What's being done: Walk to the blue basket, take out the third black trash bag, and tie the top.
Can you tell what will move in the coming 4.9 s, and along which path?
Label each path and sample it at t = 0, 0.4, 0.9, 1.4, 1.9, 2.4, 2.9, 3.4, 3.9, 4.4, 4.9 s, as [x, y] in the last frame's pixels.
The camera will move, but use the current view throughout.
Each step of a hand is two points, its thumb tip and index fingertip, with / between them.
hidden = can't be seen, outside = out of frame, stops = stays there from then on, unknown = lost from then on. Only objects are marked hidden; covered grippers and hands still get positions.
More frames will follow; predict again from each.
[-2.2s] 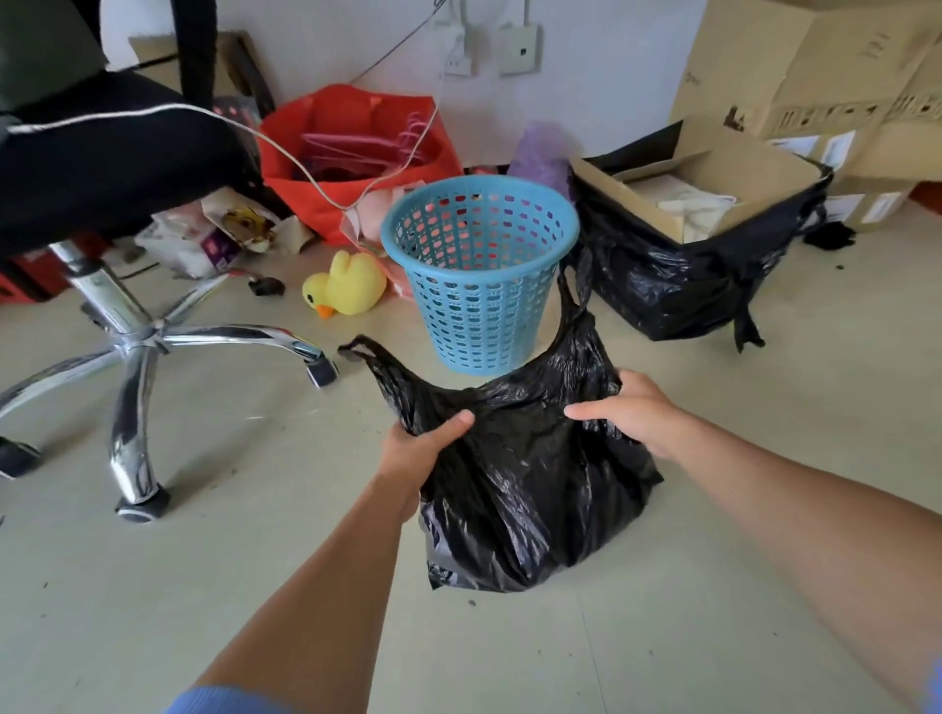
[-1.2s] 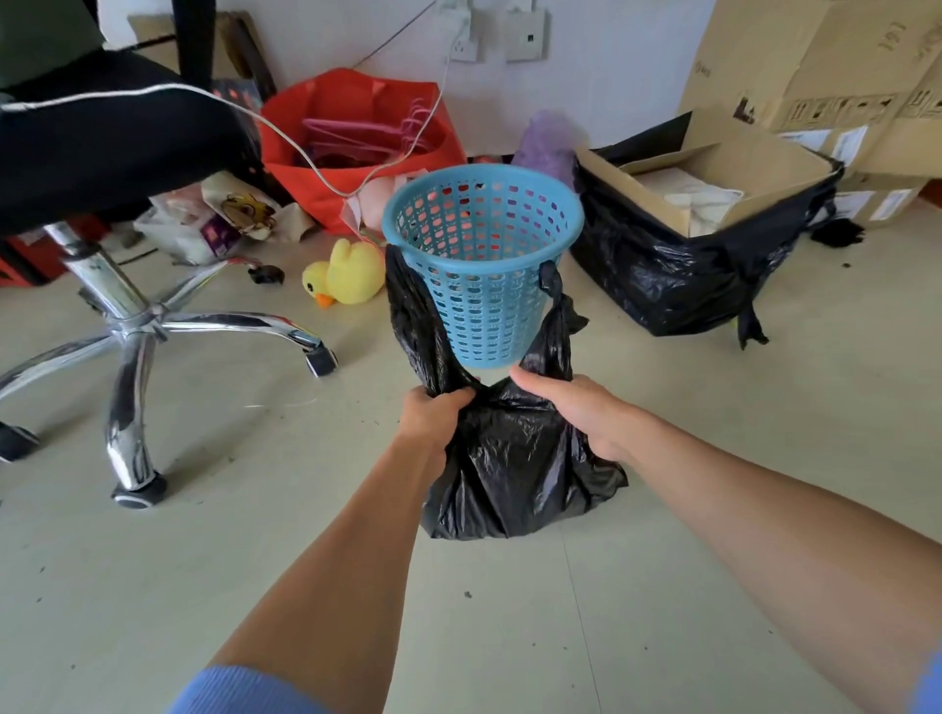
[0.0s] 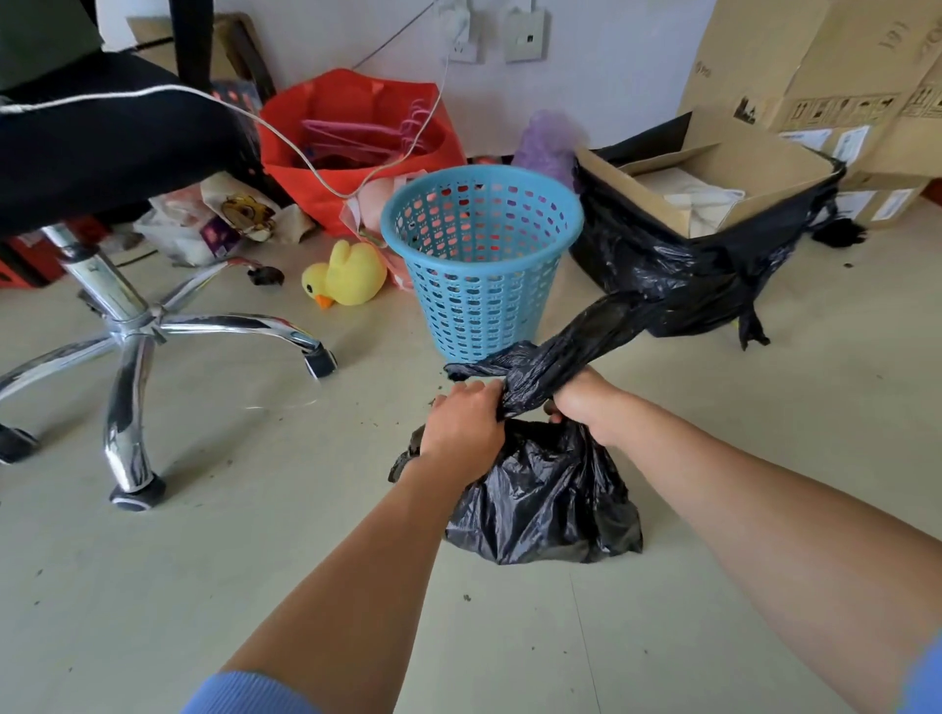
black plastic trash bag: [537, 486] [541, 489] [524, 484] [537, 487] [529, 493] [514, 455] [510, 452] [518, 481] [515, 486] [526, 492] [501, 465]
left hand: [494, 409]/[498, 394] [499, 419]/[502, 417] [465, 415]/[473, 413] [524, 417]/[499, 422] [512, 421]/[517, 435] [440, 343]/[439, 355] [419, 316]/[414, 340] [499, 420]/[452, 440] [500, 454]/[458, 465] [515, 443]/[488, 458] [473, 422]/[466, 424]
right hand: [548, 388]/[534, 394] [523, 352]/[528, 383] [518, 369]/[501, 394] [540, 403]/[555, 390] [555, 370]/[555, 373] [575, 357]/[571, 373] [612, 341]/[604, 347] [606, 340]/[597, 378] [578, 418]/[583, 421] [521, 378]/[535, 393] [525, 360]/[543, 389]

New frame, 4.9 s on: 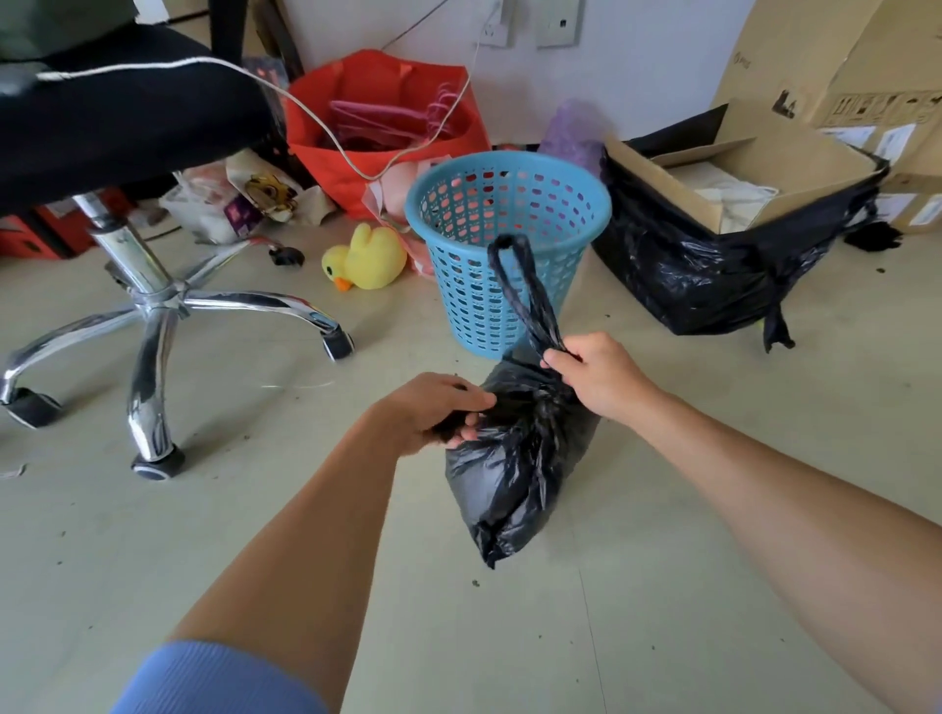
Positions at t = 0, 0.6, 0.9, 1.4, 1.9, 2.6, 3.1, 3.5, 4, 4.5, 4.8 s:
black plastic trash bag: [518, 453] [523, 514] [520, 516] [516, 525] [516, 511] [515, 477] [494, 474] [513, 486] [496, 485] [520, 511] [506, 516]
left hand: [492, 409]/[484, 411] [463, 319]/[462, 318] [467, 417]/[457, 426] [474, 376]/[463, 383] [460, 309]/[451, 337] [529, 424]/[512, 426] [479, 409]/[496, 403] [524, 426]/[542, 415] [481, 410]/[480, 419] [508, 440]/[515, 428] [484, 414]/[501, 408]
right hand: [547, 350]/[564, 380] [516, 416]/[551, 436] [512, 414]/[531, 443] [501, 442]/[533, 461] [495, 430]/[520, 457] [536, 354]/[537, 370] [521, 418]/[529, 403] [576, 382]/[577, 376] [581, 366]/[589, 383] [581, 380]/[575, 399] [574, 376]/[571, 391]

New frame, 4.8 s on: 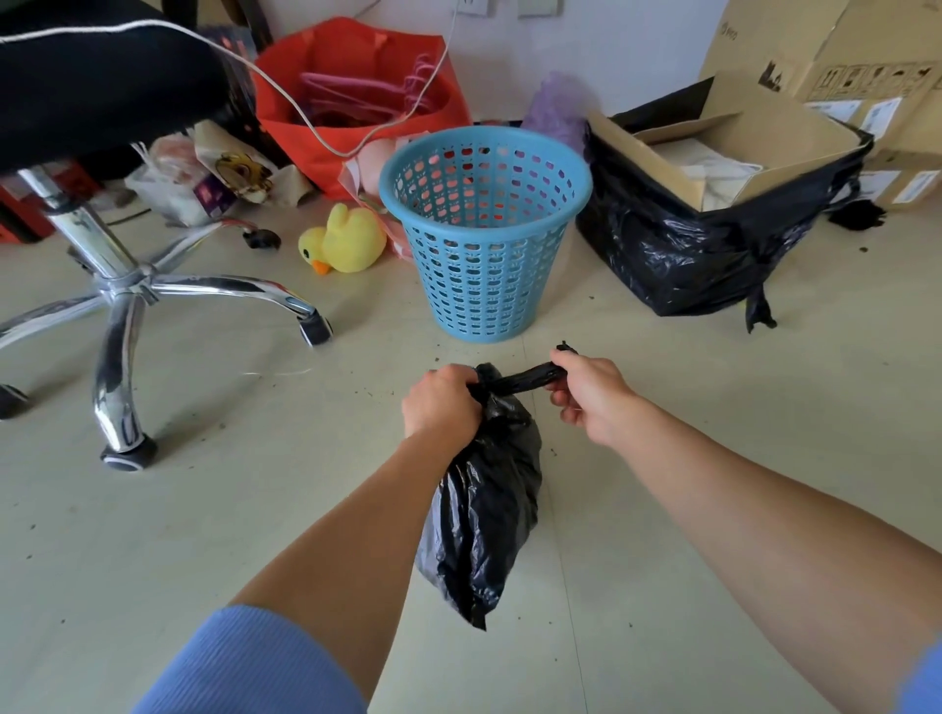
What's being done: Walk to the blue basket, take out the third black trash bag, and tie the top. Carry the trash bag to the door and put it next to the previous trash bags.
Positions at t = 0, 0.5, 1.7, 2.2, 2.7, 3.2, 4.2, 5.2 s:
black plastic trash bag: [483, 501] [517, 468] [508, 476] [509, 469] [493, 453] [611, 504] hidden hidden
left hand: [460, 398]/[478, 392] [505, 377]/[481, 384] [487, 429]/[484, 424] [477, 417]/[472, 420] [407, 498]/[411, 492] [361, 589]/[382, 594] unknown
right hand: [552, 359]/[549, 374] [586, 329]/[577, 341] [520, 428]/[539, 425] [521, 409]/[539, 420] [520, 451]/[543, 465] [678, 480]/[727, 501] unknown

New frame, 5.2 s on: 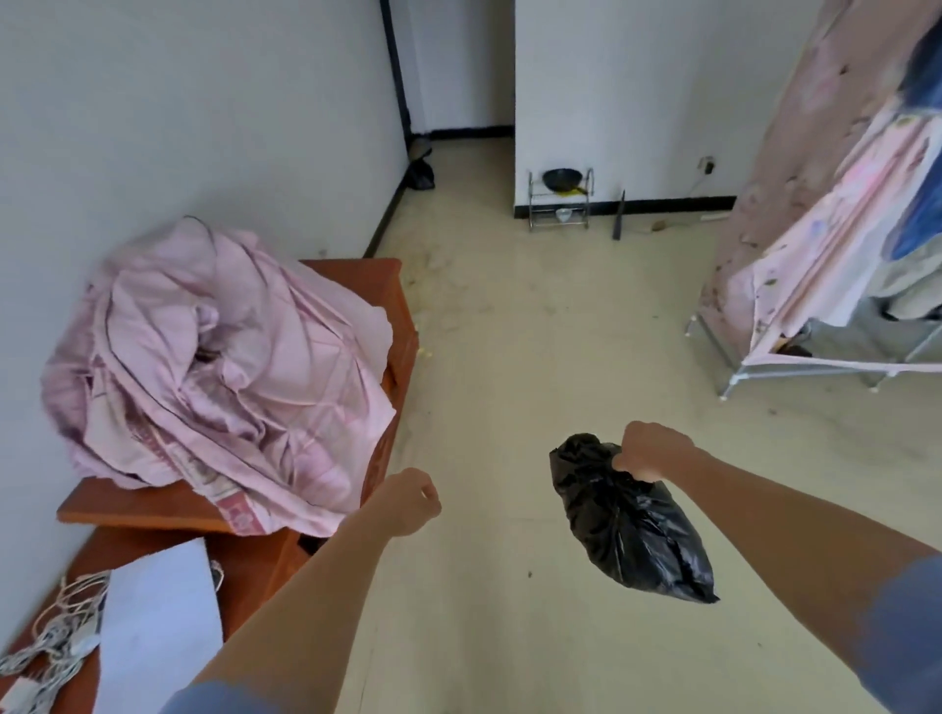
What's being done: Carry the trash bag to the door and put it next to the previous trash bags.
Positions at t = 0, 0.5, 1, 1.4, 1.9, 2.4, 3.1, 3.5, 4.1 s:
black plastic trash bag: [629, 520] [515, 305] [523, 222] [492, 169] [480, 126] [474, 111] [441, 98] [430, 96] [411, 123]
left hand: [435, 503]/[433, 506] [400, 303]/[398, 310] [438, 205]/[436, 210] [426, 173]/[424, 179] [432, 124]/[431, 128] [428, 108]/[426, 112] [408, 95]/[408, 95] [403, 97]/[404, 98] [399, 125]/[400, 127]
right hand: [626, 461]/[640, 464] [533, 277]/[542, 276] [523, 203]/[528, 198] [497, 153]/[504, 146] [485, 115]/[488, 111] [472, 104]/[476, 103] [444, 90]/[449, 90] [433, 96]/[436, 90] [416, 124]/[419, 118]

